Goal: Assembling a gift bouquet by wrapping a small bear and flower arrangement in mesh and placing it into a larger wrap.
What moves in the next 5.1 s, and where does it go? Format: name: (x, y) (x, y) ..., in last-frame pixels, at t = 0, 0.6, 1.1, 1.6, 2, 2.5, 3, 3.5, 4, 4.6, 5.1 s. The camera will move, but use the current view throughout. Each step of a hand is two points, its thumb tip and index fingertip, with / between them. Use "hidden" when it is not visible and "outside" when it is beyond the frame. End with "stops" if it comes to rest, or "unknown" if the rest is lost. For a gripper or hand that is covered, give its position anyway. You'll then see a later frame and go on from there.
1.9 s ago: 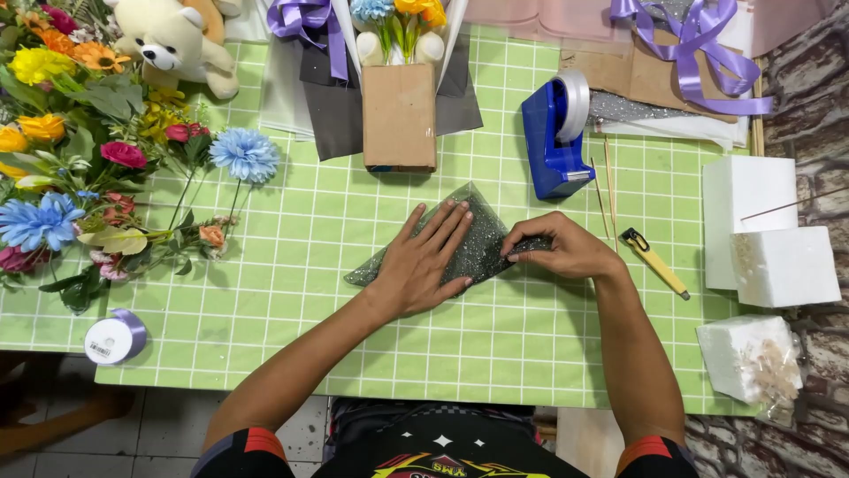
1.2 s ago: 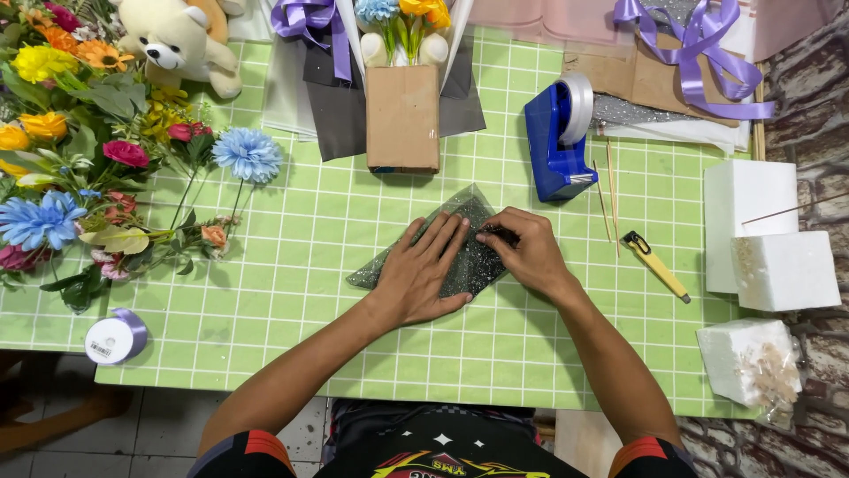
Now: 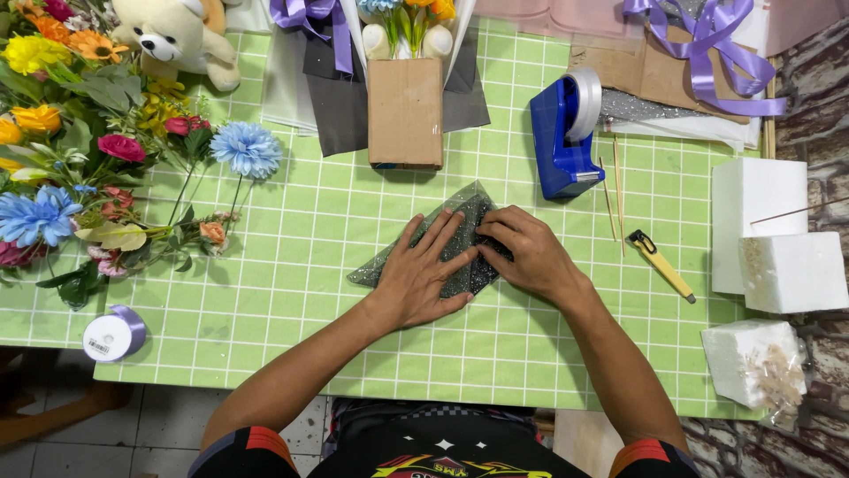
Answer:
left hand: (473, 297)/(475, 254) (477, 293)/(470, 250) (473, 295)/(475, 259) (488, 285)/(475, 258) (487, 286)/(490, 254) (484, 286)/(494, 252) (485, 286)/(492, 245) (487, 284)/(483, 253) (485, 286)/(470, 260) (432, 321)/(451, 258) (430, 274)/(456, 249)
right hand: (479, 245)/(479, 234) (470, 277)/(477, 233) (478, 272)/(481, 237) (480, 275)/(478, 225) (496, 269)/(496, 239) (526, 271)/(514, 265) (531, 269)/(519, 262) (497, 234)/(479, 217) (492, 232)/(478, 206) (479, 228)/(481, 208) (479, 230)/(481, 211)

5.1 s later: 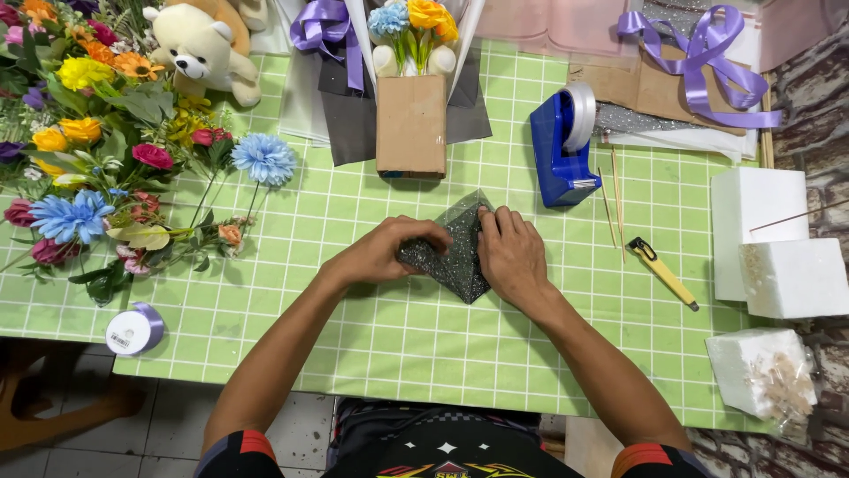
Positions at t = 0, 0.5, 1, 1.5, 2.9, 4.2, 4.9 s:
black glitter mesh: (456, 250) (466, 247) (467, 247) stops
left hand: (433, 275)/(456, 250) (461, 255)/(457, 191) (463, 252)/(468, 228) (473, 259)/(469, 237) (483, 269)/(474, 231) (482, 269)/(476, 231) (481, 267)/(485, 234)

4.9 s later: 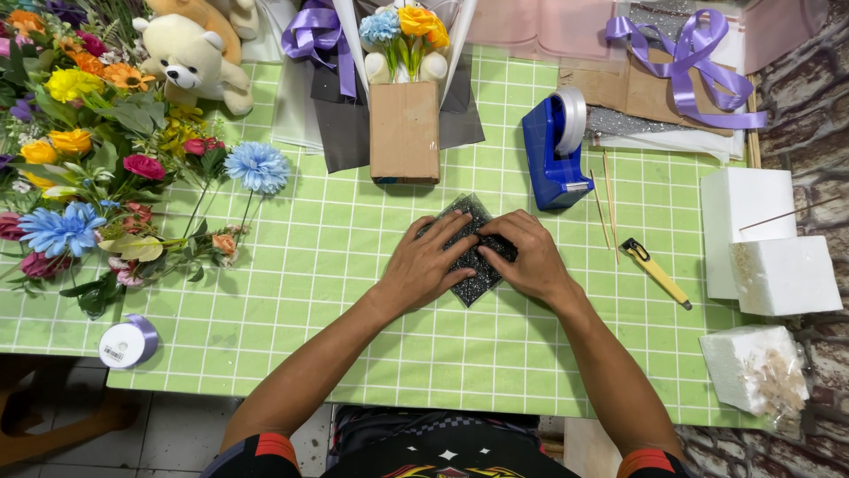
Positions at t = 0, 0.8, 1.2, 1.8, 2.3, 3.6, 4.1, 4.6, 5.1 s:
black glitter mesh: (468, 251) (469, 252) (468, 251) (468, 250) (467, 250) (465, 242) (469, 243) (462, 228) (481, 230)
left hand: (476, 271)/(479, 238) (477, 270)/(470, 238) (483, 280)/(471, 239) (475, 276)/(472, 242) (474, 276)/(474, 242) (482, 279)/(474, 274) (470, 281)/(471, 277) (435, 258)/(441, 257) (480, 248)/(468, 257)
right hand: (481, 246)/(478, 233) (477, 253)/(478, 246) (476, 252)/(477, 245) (477, 253)/(477, 246) (487, 257)/(474, 254) (486, 268)/(490, 261) (525, 215)/(518, 214) (479, 248)/(464, 230) (479, 237)/(487, 228)

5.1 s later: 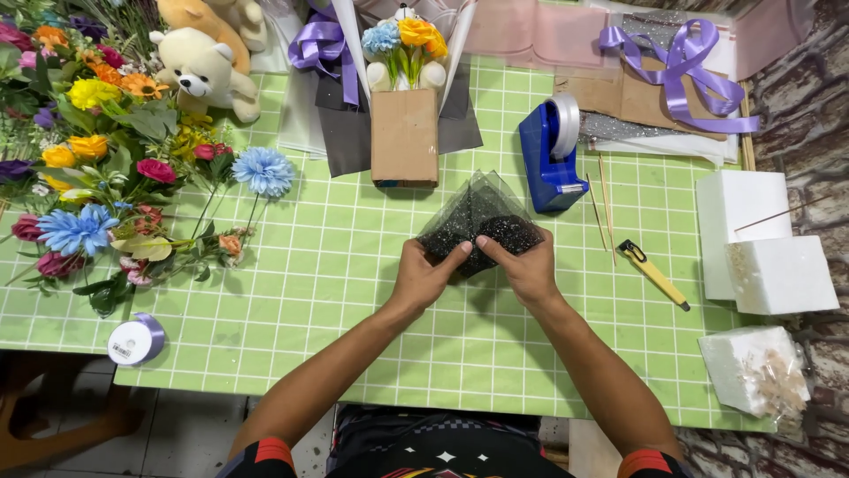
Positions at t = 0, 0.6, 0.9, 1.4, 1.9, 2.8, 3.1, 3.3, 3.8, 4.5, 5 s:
left hand: (476, 246)/(466, 255) (456, 234)/(452, 240) (453, 231)/(447, 239) (459, 238)/(452, 238) (465, 237)/(456, 234) (464, 234)/(456, 232) (464, 234)/(453, 226) (464, 232)/(454, 218) (458, 234)/(442, 212) (457, 230)/(451, 214) (459, 234)/(455, 230)
right hand: (476, 236)/(484, 227) (473, 245)/(478, 231) (469, 248)/(475, 228) (465, 251)/(470, 240) (463, 247)/(475, 233) (464, 242)/(471, 234) (471, 233)/(473, 228) (473, 232)/(474, 226) (469, 233)/(472, 230) stops

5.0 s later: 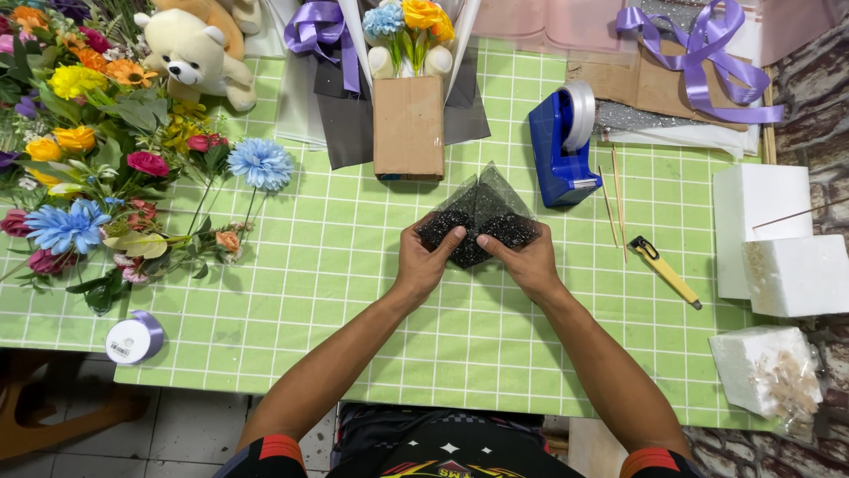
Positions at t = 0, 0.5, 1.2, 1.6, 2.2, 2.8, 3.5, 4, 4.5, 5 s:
black glitter mesh: (476, 220) (476, 223) (473, 224) (476, 230) (470, 242) (469, 243) (470, 245) (453, 226) (458, 229) (468, 239)
left hand: (465, 232)/(461, 228) (473, 234)/(466, 229) (476, 231)/(465, 238) (476, 232)/(468, 238) (459, 231)/(448, 231) (462, 230)/(452, 227) (462, 231)/(455, 221) (438, 208)/(429, 208) (444, 212)/(432, 213) (454, 221)/(444, 221)
right hand: (476, 235)/(481, 231) (474, 238)/(481, 238) (468, 249)/(470, 237) (464, 240)/(469, 246) (454, 257)/(470, 263) (460, 247)/(477, 261) (462, 249)/(479, 257) (459, 265)/(479, 273) (458, 264)/(488, 276) (453, 252)/(498, 276)

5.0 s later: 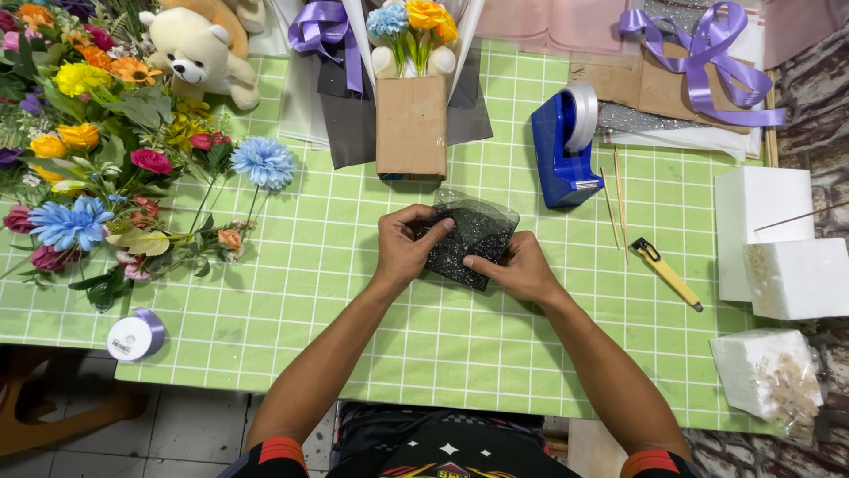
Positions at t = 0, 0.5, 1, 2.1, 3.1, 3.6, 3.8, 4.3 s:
black glitter mesh: (470, 239) (465, 239) (453, 227) (442, 220) (470, 239) (468, 239) (464, 236) (458, 230)
left hand: (456, 221)/(446, 221) (449, 216)/(440, 219) (435, 206)/(427, 212) (424, 196)/(416, 200) (455, 221)/(444, 222) (449, 220)/(443, 222) (444, 217)/(438, 219) (441, 211)/(434, 215)
right hand: (455, 252)/(500, 276) (457, 259)/(493, 277) (463, 268)/(482, 274) (467, 269)/(476, 271) (452, 263)/(478, 277) (449, 256)/(498, 280) (456, 263)/(477, 291) (461, 264)/(474, 289)

